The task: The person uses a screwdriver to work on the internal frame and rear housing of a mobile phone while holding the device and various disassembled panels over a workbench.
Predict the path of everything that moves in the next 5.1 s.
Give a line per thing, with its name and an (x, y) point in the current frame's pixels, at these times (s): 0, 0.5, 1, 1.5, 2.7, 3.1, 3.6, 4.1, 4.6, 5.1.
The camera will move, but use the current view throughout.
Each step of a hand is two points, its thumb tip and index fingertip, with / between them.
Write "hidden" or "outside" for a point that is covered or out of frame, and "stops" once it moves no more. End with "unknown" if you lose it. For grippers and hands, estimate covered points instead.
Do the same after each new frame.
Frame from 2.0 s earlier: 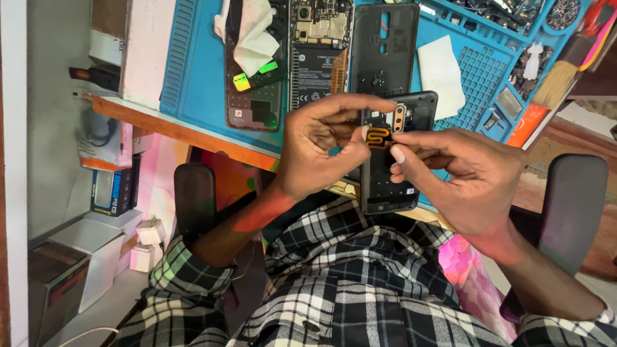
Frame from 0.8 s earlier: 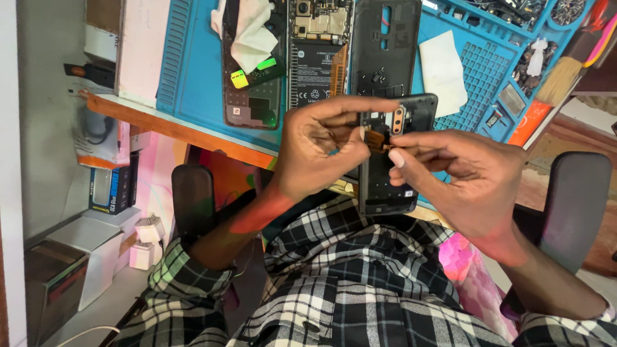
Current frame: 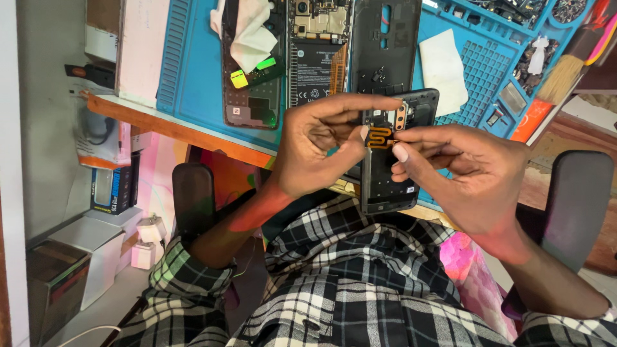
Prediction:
left hand: (363, 132)/(381, 107) (364, 135)/(383, 109) (364, 137)/(384, 113) (364, 140)/(384, 112) (364, 141)/(383, 117) stops

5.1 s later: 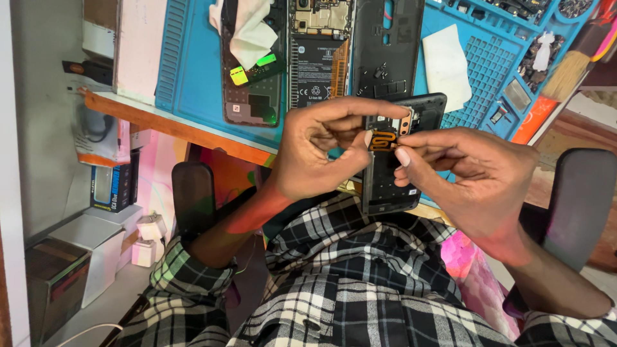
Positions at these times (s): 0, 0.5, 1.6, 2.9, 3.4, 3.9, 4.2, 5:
black phone with orange flex cable: (398, 154) (398, 154) (394, 151) (387, 156) (385, 159) (371, 129) (338, 118) (262, 54)
flat white tissue: (446, 68) (446, 68) (446, 68) (446, 68) (446, 68) (446, 68) (446, 68) (508, 5)
left hand: (366, 142)/(387, 116) (366, 142)/(386, 111) (361, 126)/(381, 99) (380, 130)/(379, 71) (379, 130)/(370, 67) (346, 85)/(401, 86) (295, 58)/(366, 42) (210, 26)/outside
right hand: (404, 154)/(405, 134) (404, 155)/(404, 136) (410, 132)/(415, 116) (407, 140)/(406, 102) (405, 137)/(401, 104) (425, 157)/(414, 71) (562, 66)/(526, 41) (518, 42)/(528, 27)

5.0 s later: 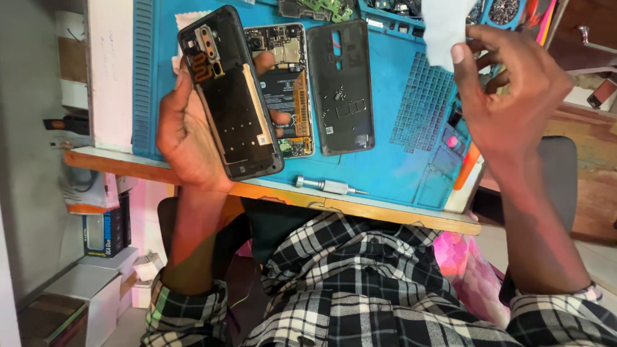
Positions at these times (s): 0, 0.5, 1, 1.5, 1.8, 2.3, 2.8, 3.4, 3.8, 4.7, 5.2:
black phone with orange flex cable: (230, 94) (232, 92) (225, 98) (211, 107) (213, 109) (236, 117) (403, 145) (410, 115) (400, 110) (384, 104) (384, 104)
silver precision screwdriver: (330, 186) (330, 186) (322, 185) (342, 191) (341, 198) (401, 133) (495, 71) (504, 59) (499, 64) (365, 102) (389, 96)
left hand: (177, 78)/(221, 44) (170, 72)/(218, 43) (154, 84)/(205, 51) (158, 86)/(200, 53) (165, 91)/(200, 47) (242, 109)/(221, 37) (399, 138)/(384, 78) (311, 100)/(318, 86) (302, 86)/(304, 83) (275, 61)/(285, 40) (278, 72)/(280, 38)
right hand: (462, 57)/(468, 43) outside/(575, 15) (340, 197)/(331, 181) (365, 206)/(350, 187) (363, 209)/(348, 194) (397, 161)/(382, 154) (435, 120)/(473, 97) (437, 90)/(474, 76) (432, 84)/(474, 80) (343, 102)/(353, 99) (347, 89)/(360, 85)

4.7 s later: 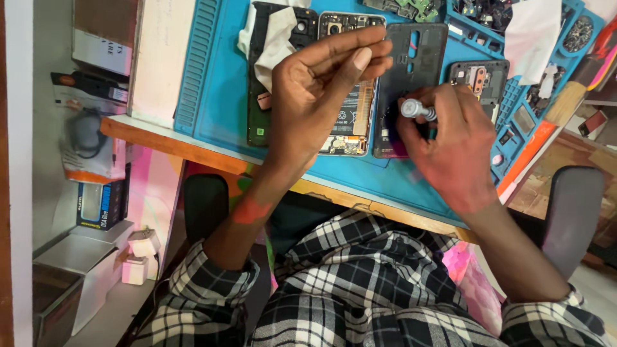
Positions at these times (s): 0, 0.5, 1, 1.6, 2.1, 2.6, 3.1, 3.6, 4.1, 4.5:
silver precision screwdriver: (422, 112) (454, 111) (467, 96) (436, 117) (508, 98) (516, 93) (490, 100) (489, 108) (467, 131) (477, 159)
left hand: (364, 58)/(375, 38) (358, 70)/(372, 34) (374, 72)/(380, 44) (384, 73)/(385, 61) (366, 57)/(370, 45) (290, 37)/(251, 2) (413, 112)/(424, 95) (408, 110)/(419, 102) (403, 125)/(422, 115) (416, 140)/(433, 131)
right hand: (406, 110)/(421, 109) (416, 97)/(434, 96) (419, 98)/(448, 104) (408, 100)/(432, 104) (449, 80)/(478, 100) (452, 82)/(482, 104) (436, 107)/(467, 118) (431, 117)/(439, 89) (416, 142)/(406, 137) (426, 153)/(430, 144)

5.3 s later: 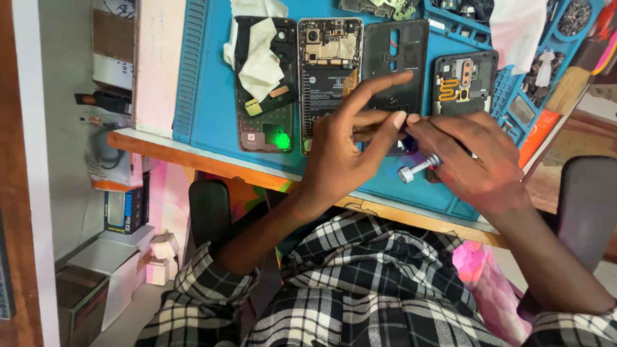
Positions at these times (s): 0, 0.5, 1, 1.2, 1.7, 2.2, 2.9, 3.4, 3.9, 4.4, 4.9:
silver precision screwdriver: (426, 165) (460, 127) (453, 121) (453, 116) (474, 105) (471, 87) (468, 81) (445, 103) (458, 96) (508, 86) (427, 114)
left hand: (402, 119)/(404, 77) (387, 104)/(402, 92) (384, 102)/(399, 93) (384, 102)/(399, 93) (382, 105)/(398, 96) (387, 108)/(402, 100) (385, 110)/(399, 102) (386, 110)/(400, 102) (376, 106)/(393, 94) (330, 75)/(343, 62) (344, 80)/(359, 65)
right hand: (427, 137)/(416, 121) (445, 90)/(454, 93) (456, 97)/(446, 77) (469, 105)/(443, 77) (467, 88)/(462, 74) (463, 92)/(460, 75) (463, 88)/(464, 74) (460, 102)/(442, 87) (470, 99)/(454, 87) (491, 108)/(537, 35) (413, 119)/(433, 94)

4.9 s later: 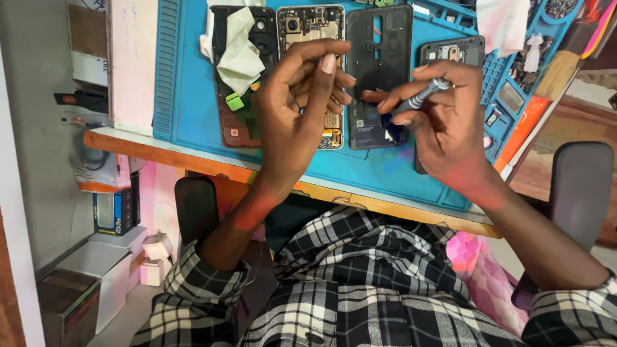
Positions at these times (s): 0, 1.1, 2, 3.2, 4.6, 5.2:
silver precision screwdriver: (416, 99) (500, 27) (445, 71) (509, 38) (472, 46) (462, 51)
left hand: (330, 64)/(345, 50) (357, 80)/(369, 65) (393, 119)/(389, 104) (384, 112)/(387, 83) (378, 108)/(384, 89) (391, 152)/(386, 139)
right hand: (403, 105)/(421, 77) (495, 33)/outside (444, 80)/(486, 12) (505, 44)/outside (447, 66)/(492, 7) (464, 63)/(472, 25)

